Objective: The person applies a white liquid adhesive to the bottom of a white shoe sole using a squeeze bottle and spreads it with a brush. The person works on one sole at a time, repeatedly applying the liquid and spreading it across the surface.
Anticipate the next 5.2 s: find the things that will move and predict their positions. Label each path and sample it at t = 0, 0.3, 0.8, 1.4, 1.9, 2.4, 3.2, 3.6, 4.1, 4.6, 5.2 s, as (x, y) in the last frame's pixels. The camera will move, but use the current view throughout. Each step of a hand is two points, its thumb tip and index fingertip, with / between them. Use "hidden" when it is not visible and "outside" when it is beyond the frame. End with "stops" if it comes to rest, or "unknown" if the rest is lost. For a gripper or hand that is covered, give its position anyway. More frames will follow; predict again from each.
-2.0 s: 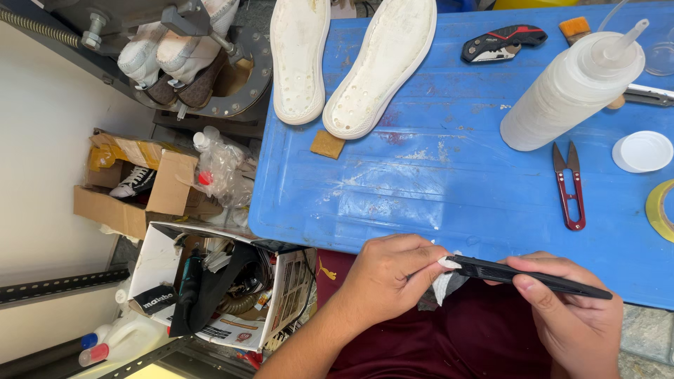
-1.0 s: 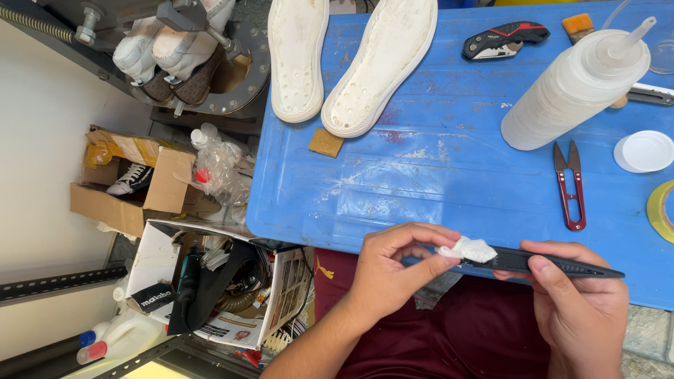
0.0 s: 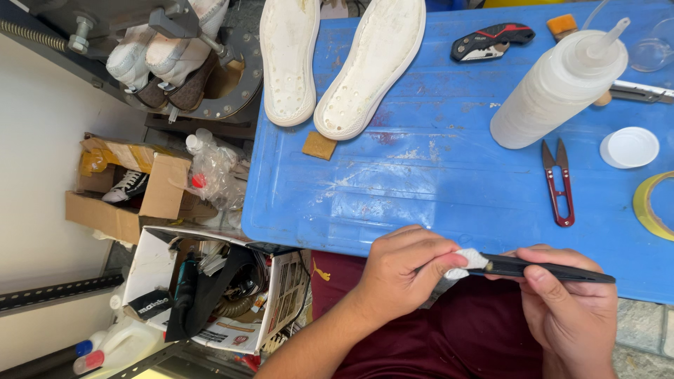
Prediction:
black brush: (535, 270) (535, 266) (586, 260) (575, 236) (549, 254) (573, 235) (549, 241) (540, 249) (476, 239) (479, 257) (488, 237)
crumpled white tissue: (465, 262) (464, 263) (461, 237) (499, 220) (487, 233) (228, 196) hidden hidden hidden hidden hidden
white shoe sole: (372, 61) (372, 61) (372, 61) (372, 61) (372, 61) (372, 61) (372, 61) (376, 65) (441, 180) (425, 242) (437, 243)
left hand: (462, 257)/(461, 252) (454, 267)/(453, 254) (456, 232)/(459, 224) (476, 211)/(502, 199) (485, 235)/(480, 226) (225, 202)/(217, 192) (365, 123)/(321, 62) (387, 105)/(352, 23) (452, 248)/(386, 155) (366, 199)/(441, 166) (415, 221)/(421, 148)
right hand: (535, 272)/(525, 259) (530, 269)/(521, 255) (599, 263)/(588, 254) (586, 243)/(578, 226) (558, 261)/(549, 245) (588, 232)/(575, 231) (579, 227)/(549, 234) (548, 217)/(525, 218) (449, 218)/(448, 197) (457, 236)/(443, 230) (453, 229)/(453, 222)

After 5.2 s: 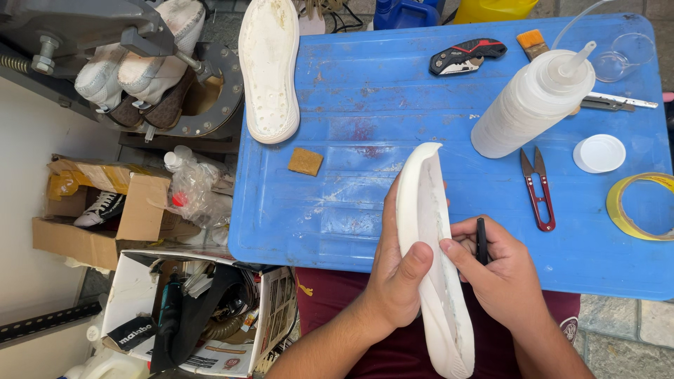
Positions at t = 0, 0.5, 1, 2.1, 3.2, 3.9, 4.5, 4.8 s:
black brush: (481, 251) (489, 272) (494, 271) (528, 234) (517, 212) outside outside outside
white shoe sole: (434, 260) (422, 238) (418, 221) (405, 198) (410, 196) (634, 299) stops
translucent white squeeze bottle: (531, 105) (531, 105) (531, 105) (531, 105) (529, 152) outside outside outside
left hand: (418, 249)/(414, 171) (387, 206)/(411, 155) (368, 177)/(411, 146) (350, 112)/(420, 131) (381, 126)/(404, 134) (662, 359)/(673, 344) outside outside
right hand: (447, 244)/(447, 237) (452, 274)/(449, 255) (460, 270)/(452, 259) (584, 176)/(507, 176) (588, 148)/(533, 138) outside outside outside

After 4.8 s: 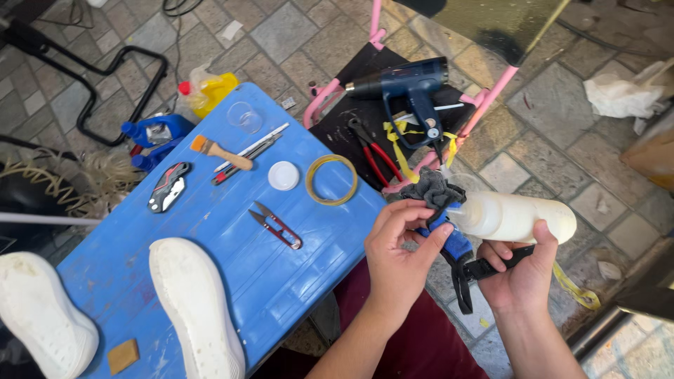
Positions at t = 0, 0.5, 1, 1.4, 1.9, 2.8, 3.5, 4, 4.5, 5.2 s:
black brush: (505, 259) (511, 278) (528, 259) (527, 261) (544, 258) (516, 275) (279, 280) (273, 280) (219, 257) (196, 250)
white shoe sole: (198, 321) (198, 321) (198, 321) (198, 321) (198, 321) (198, 321) (218, 299) (210, 314) (177, 371) (177, 371)
translucent white squeeze bottle: (516, 218) (522, 235) (540, 218) (539, 221) (559, 218) (517, 233) (253, 249) (242, 252) (176, 239) (150, 236)
blue and gray work glove: (440, 211) (453, 221) (477, 235) (483, 222) (482, 170) (471, 125) hidden hidden hidden hidden
left hand: (449, 229)/(433, 213) (463, 241)/(453, 216) (475, 225)/(473, 217) (482, 218)/(473, 212) (475, 166)/(465, 153) (204, 286)/(201, 262) (192, 258)/(210, 250) (177, 272)/(216, 252) (132, 299)/(182, 272) (129, 302)/(187, 267)
right hand: (546, 219)/(513, 211) (551, 238)/(525, 227) (570, 216)/(542, 213) (572, 220)/(540, 211) (599, 222)/(561, 208) (573, 229)/(513, 213) (279, 234)/(269, 222) (266, 232)/(258, 225) (190, 239)/(207, 194) (158, 249)/(182, 204)

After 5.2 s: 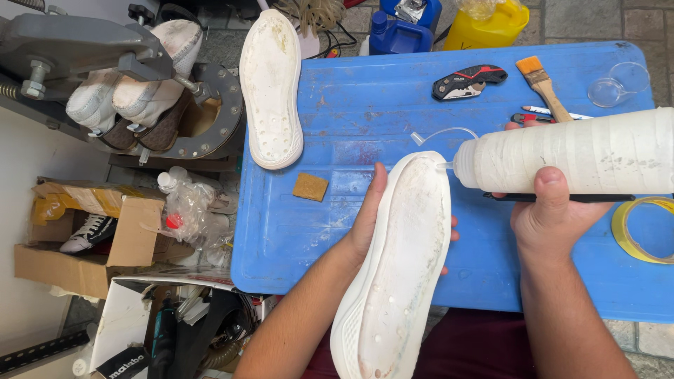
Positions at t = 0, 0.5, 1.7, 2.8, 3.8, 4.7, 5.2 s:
black brush: (563, 198) (571, 201) (596, 248) hidden hidden hidden (494, 303)
white shoe sole: (397, 267) (399, 269) (396, 270) (394, 266) (395, 260) (396, 247) (389, 238)
translucent white squeeze bottle: (574, 156) (582, 160) (596, 211) (574, 275) (565, 323) (566, 316) (519, 262)
left hand: (377, 167)/(447, 179) (378, 167)/(450, 181) (374, 166)/(444, 177) (367, 161)/(437, 168) (363, 165)/(430, 168) (352, 162)/(419, 157) (344, 167)/(404, 147)
right hand: (543, 169)/(565, 134) (549, 172)/(579, 134) (567, 216)/(595, 171) (544, 277)/(567, 223) (543, 334)/(557, 258) (563, 328)/(539, 249) (576, 247)/(516, 220)

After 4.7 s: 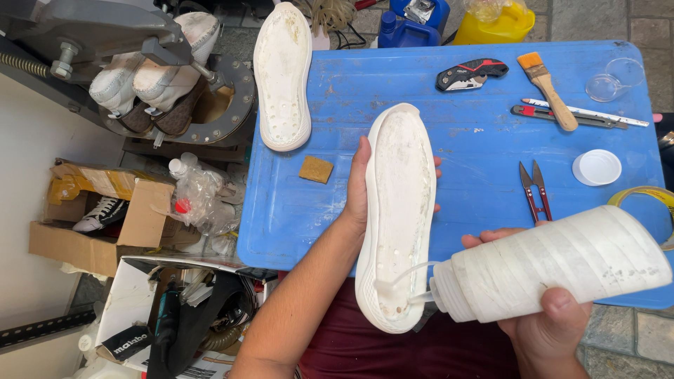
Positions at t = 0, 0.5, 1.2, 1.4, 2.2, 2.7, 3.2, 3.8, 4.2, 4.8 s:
black brush: hidden (489, 276) (475, 155) (482, 189) (469, 158) (479, 159) (472, 157) (471, 167) (481, 168) (475, 158)
white shoe sole: (398, 218) (393, 203) (397, 233) (398, 238) (418, 238) (418, 240) (420, 240) stops
translucent white squeeze bottle: (553, 265) (513, 229) (497, 93) stops
left hand: (360, 140)/(423, 139) (352, 141)/(410, 127) (370, 142)/(411, 130) (382, 154)/(411, 134) (401, 174)/(413, 133) stops
right hand: (551, 285)/(533, 221) (567, 219)/(513, 198) (530, 100)/(454, 108) (518, 136)/(468, 143) (452, 160)/(459, 148) (461, 158)/(469, 148) (457, 158)/(465, 145) (456, 168)/(464, 155) (461, 168)/(469, 154) (458, 159)/(466, 145)

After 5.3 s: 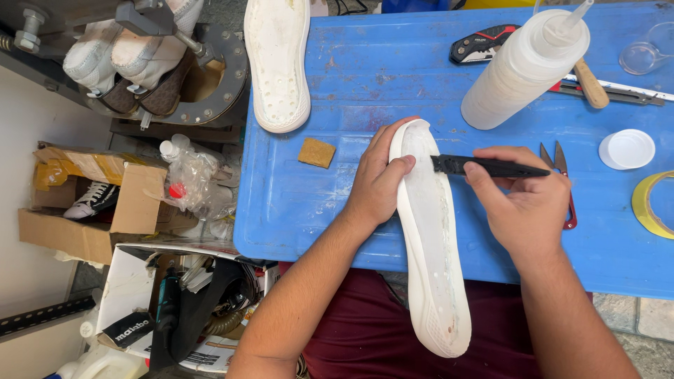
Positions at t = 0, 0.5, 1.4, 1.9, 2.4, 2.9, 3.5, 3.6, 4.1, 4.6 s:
black brush: (490, 167) (506, 173) (514, 189) (503, 203) (516, 207) (512, 215) (521, 216) (514, 223) (535, 230) (531, 239)
white shoe sole: (431, 239) (433, 238) (436, 240) (438, 240) (438, 238) (441, 239) stops
left hand: (409, 161)/(417, 121) (411, 161)/(416, 121) (412, 165)/(417, 123) (413, 168)/(415, 123) (410, 168)/(411, 122) (413, 169)/(414, 122) (416, 174)/(411, 117) stops
right hand: (472, 167)/(481, 155) (482, 170)/(489, 158) (489, 186)/(497, 175) (485, 200)/(491, 188) (492, 204)/(499, 193) (494, 214)/(502, 202) (500, 215)/(506, 203) (493, 224)/(497, 211) (509, 228)/(518, 214) (508, 238)/(514, 224)

